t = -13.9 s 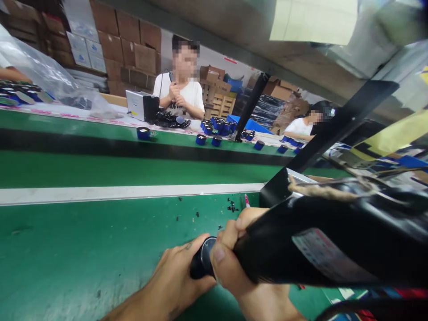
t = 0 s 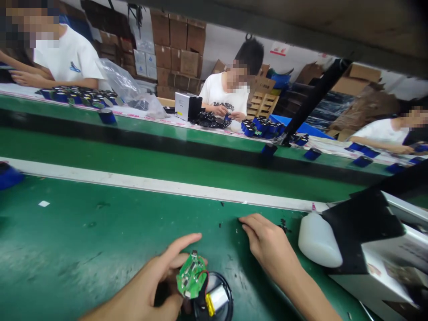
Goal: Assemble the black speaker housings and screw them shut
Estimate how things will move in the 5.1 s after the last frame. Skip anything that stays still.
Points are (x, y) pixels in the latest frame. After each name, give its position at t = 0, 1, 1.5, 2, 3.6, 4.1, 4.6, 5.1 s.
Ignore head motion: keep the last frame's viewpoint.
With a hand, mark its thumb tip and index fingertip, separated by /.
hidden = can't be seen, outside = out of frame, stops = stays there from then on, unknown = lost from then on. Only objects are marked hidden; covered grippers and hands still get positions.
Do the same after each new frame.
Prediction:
small black plastic button piece: (239, 219) (211, 280) (185, 245) (170, 225) (160, 213) (165, 214) (167, 221) (170, 229)
right hand: (246, 222)/(236, 221) (198, 309)/(189, 305) (174, 270)/(177, 252) (230, 233)/(225, 242) (153, 292)/(148, 282) (239, 209)/(235, 216) (173, 294)/(180, 263) (192, 275)/(184, 258)

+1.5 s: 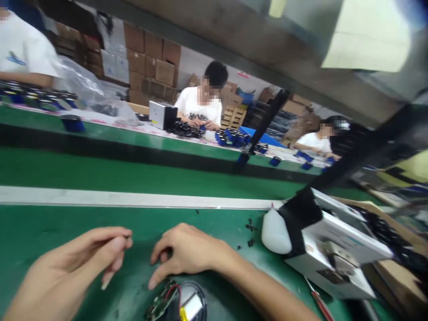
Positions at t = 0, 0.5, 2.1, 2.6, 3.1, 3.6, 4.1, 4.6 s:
small black plastic button piece: (162, 259) (146, 241) (135, 229) (140, 230) (142, 237) (145, 246) (166, 277) (170, 283)
right hand: (150, 290)/(153, 270) (207, 241)/(203, 250) (125, 318)/(119, 309) (214, 216)/(211, 223) (148, 316)/(157, 281) (169, 289)/(161, 273) (198, 277)/(192, 278) (191, 264)/(193, 267)

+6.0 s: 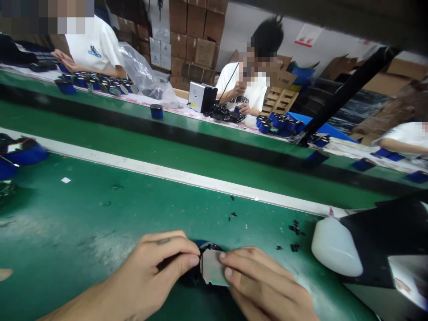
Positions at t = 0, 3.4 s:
open speaker housing with battery and wired circuit board: (213, 267) (217, 286)
left hand: (197, 250)/(200, 265) (209, 260)/(228, 270)
right hand: (234, 280)/(225, 280) (241, 286)/(239, 262)

